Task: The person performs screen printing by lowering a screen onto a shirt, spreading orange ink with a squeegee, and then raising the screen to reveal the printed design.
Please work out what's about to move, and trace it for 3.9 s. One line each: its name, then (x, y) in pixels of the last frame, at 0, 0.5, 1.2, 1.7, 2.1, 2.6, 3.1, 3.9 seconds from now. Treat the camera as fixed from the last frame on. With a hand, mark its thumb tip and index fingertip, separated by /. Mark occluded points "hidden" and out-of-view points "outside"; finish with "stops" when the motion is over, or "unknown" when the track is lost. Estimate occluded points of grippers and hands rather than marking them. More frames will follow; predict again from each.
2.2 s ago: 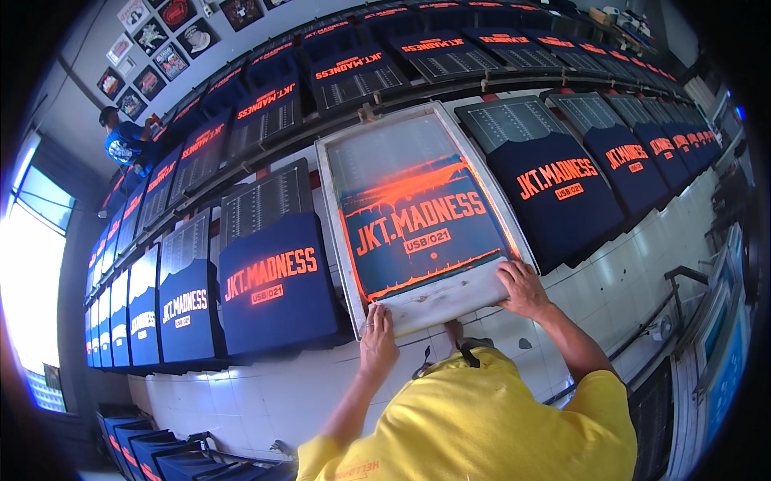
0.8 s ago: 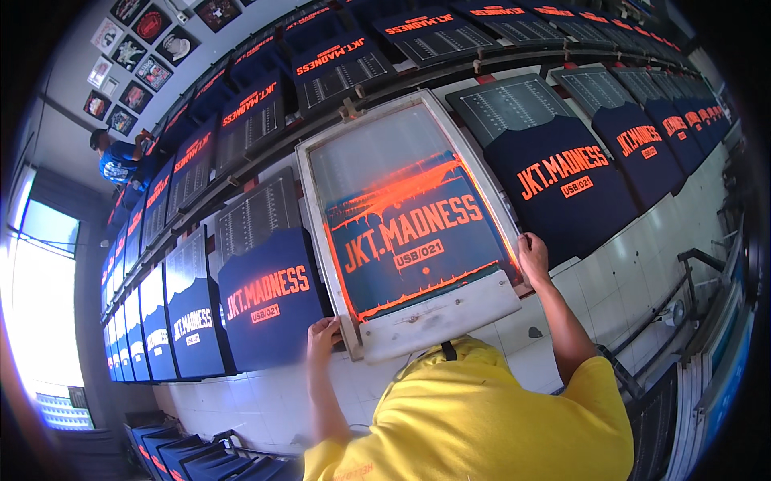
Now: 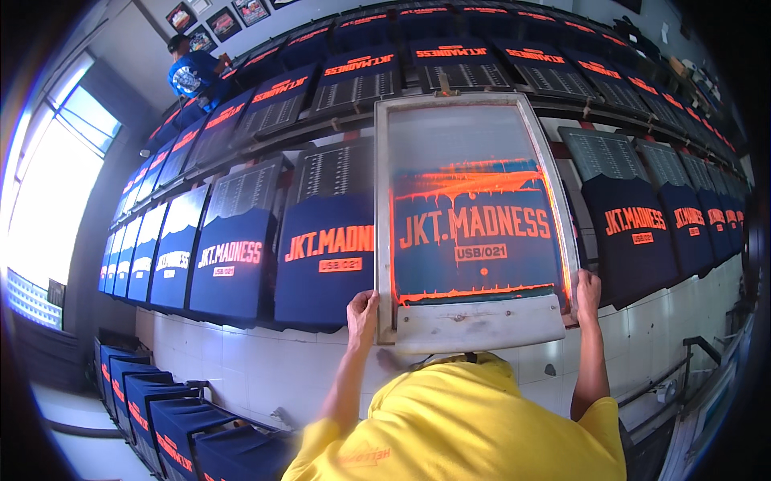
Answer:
metal-framed printing screen: (470, 209) (357, 232) (343, 225) (347, 229) (350, 230) (353, 225) (353, 224) (331, 233)
long gray squeegee: (479, 325) (479, 325) (479, 325) (479, 325) (479, 325) (479, 325) (479, 325) (392, 308)
left hand: (375, 292)/(378, 295) (283, 299)/(289, 303) (275, 291)/(280, 294) (275, 291)/(277, 297) (274, 292)/(274, 299) (272, 290)/(269, 301) (277, 295)/(275, 301) (326, 340)/(341, 345)
right hand: (580, 270)/(575, 279) (479, 285)/(477, 290) (459, 280)/(458, 292) (449, 281)/(448, 289) (447, 282)/(446, 291) (438, 285)/(435, 294) (436, 281)/(443, 274) (359, 320)/(349, 303)

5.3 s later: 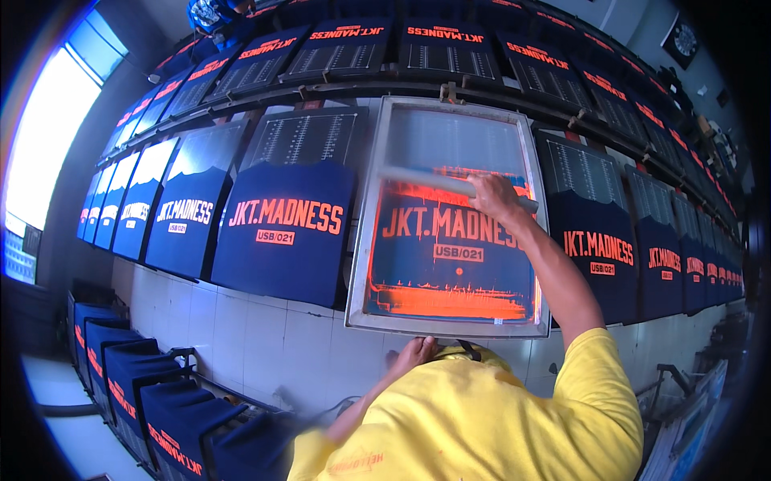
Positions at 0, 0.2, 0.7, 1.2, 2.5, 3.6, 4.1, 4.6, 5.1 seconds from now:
long gray squeegee: (455, 186) (452, 225) (470, 228) (466, 212) (458, 317) (458, 317) (458, 317) (458, 317) (452, 314)
left hand: (432, 335)/(429, 353) (432, 336)/(428, 354) (430, 336)/(428, 353) (428, 338)/(423, 355) (406, 347)/(409, 352) (347, 291)/(345, 292) (346, 287)/(342, 298) (340, 293)/(335, 302) (419, 346)/(421, 350)
right hand: (471, 200)/(470, 185) (471, 235)/(472, 222) (491, 238)/(492, 228) (485, 226)/(486, 214) (530, 300)/(540, 290) (540, 289)/(541, 285) (535, 285)/(535, 283) (531, 290)/(539, 283) (493, 330)/(480, 307)

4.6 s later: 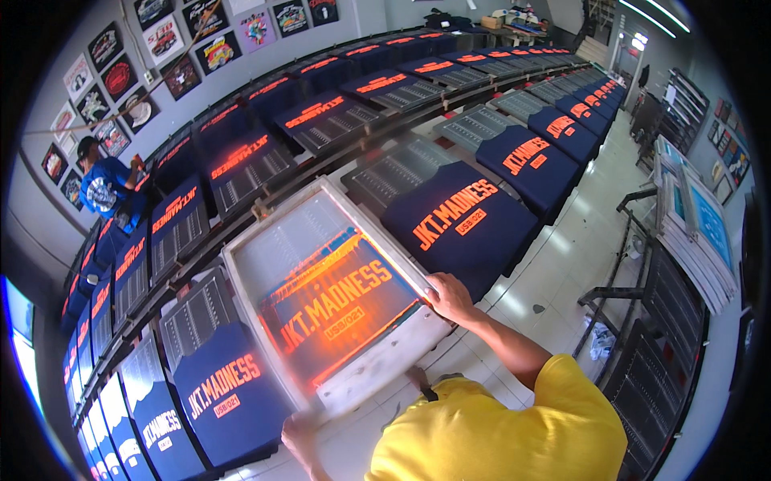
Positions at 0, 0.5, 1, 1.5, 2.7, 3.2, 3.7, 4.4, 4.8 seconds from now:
long gray squeegee: (384, 362) (378, 364) (363, 333) (375, 347) (342, 299) (323, 280) (309, 260) (377, 353) (385, 363)
left hand: (297, 410)/(302, 419) (384, 403)/(393, 404) (381, 384)/(385, 391) (384, 388)/(386, 396) (383, 390)/(392, 397) (383, 393)/(394, 403) (383, 391)/(395, 400) (387, 391)/(391, 396) (385, 392)/(386, 396)
right hand: (428, 293)/(431, 282) (423, 347)/(396, 341) (393, 325)/(382, 318) (406, 340)/(395, 333) (367, 292)/(357, 285) (340, 270)/(334, 269) (332, 256)/(324, 247) (408, 344)/(394, 335) (415, 349)/(403, 344)

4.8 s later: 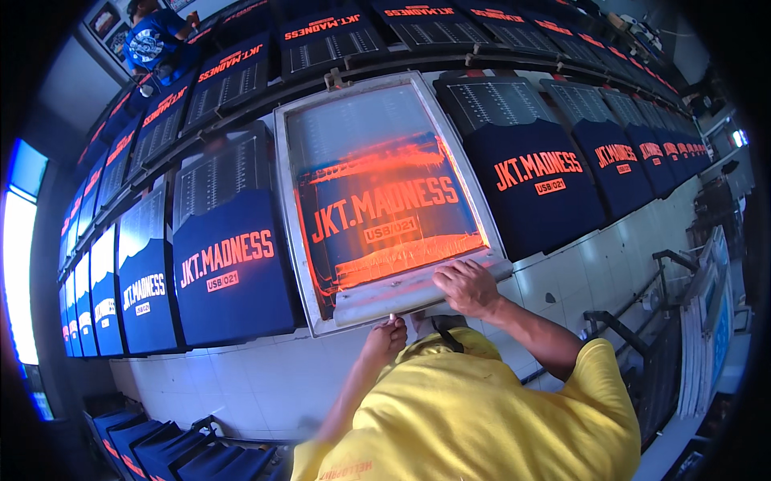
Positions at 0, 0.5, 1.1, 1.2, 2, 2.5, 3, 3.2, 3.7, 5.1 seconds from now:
long gray squeegee: (417, 290) (414, 276) (405, 270) (410, 267) (402, 226) (376, 169) (398, 278) (398, 279) (369, 179) (379, 182)
left hand: (396, 318)/(396, 323) (395, 321)/(398, 326) (348, 295)/(350, 282) (348, 295)/(351, 282) (334, 254)/(339, 241) (317, 196)/(319, 186) (327, 302)/(330, 286) (330, 300)/(332, 285) (307, 202)/(310, 192) (318, 206)/(319, 198)
right hand: (450, 286)/(441, 276) (443, 271)/(439, 266) (460, 258)/(452, 247) (478, 252)/(472, 245) (467, 210)/(462, 205) (441, 151)/(439, 150) (469, 259)/(464, 254) (466, 257)/(462, 252) (436, 169)/(431, 163) (445, 169)/(442, 167)

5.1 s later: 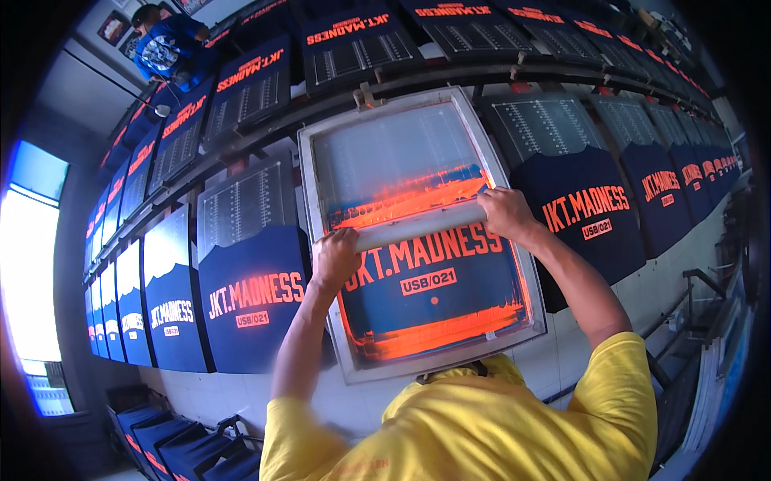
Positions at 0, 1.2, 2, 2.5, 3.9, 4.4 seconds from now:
metal-framed printing screen: (416, 232) (416, 232) (418, 231) (417, 231) (262, 282) (259, 271)
long gray squeegee: (417, 225) (443, 346) (421, 295) stops
left hand: (350, 249)/(351, 241) (375, 369)/(381, 350) (332, 331)/(332, 328) (330, 331)/(336, 331) (223, 351)/(229, 350) (218, 339)/(224, 338)
right hand: (489, 210)/(485, 208) (505, 336)/(506, 323) (535, 271)/(536, 265) (535, 265)/(534, 265) (384, 322)/(390, 329) (369, 311)/(378, 318)

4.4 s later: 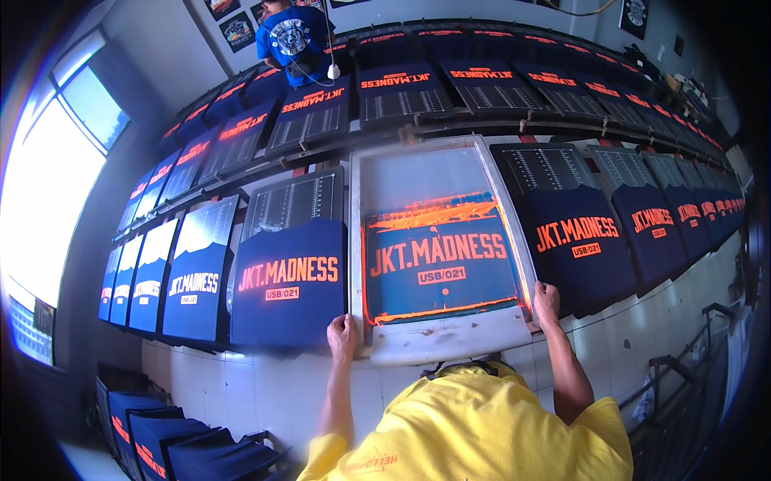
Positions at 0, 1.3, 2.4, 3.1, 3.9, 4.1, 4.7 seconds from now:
long gray squeegee: (451, 337) (451, 337) (451, 337) (451, 337) (449, 314) (442, 267) (426, 215)
left hand: (349, 315)/(348, 317) (352, 316)/(352, 321) (349, 316)/(347, 324) (340, 307)/(333, 319) (433, 352)/(447, 363) (436, 353)/(437, 372) (437, 356)/(439, 372)
right hand: (538, 280)/(537, 291) (531, 284)/(529, 294) (525, 286)/(525, 281) (516, 289)/(523, 275) (474, 320)/(471, 308) (463, 275)/(462, 261) (443, 222)/(438, 205)

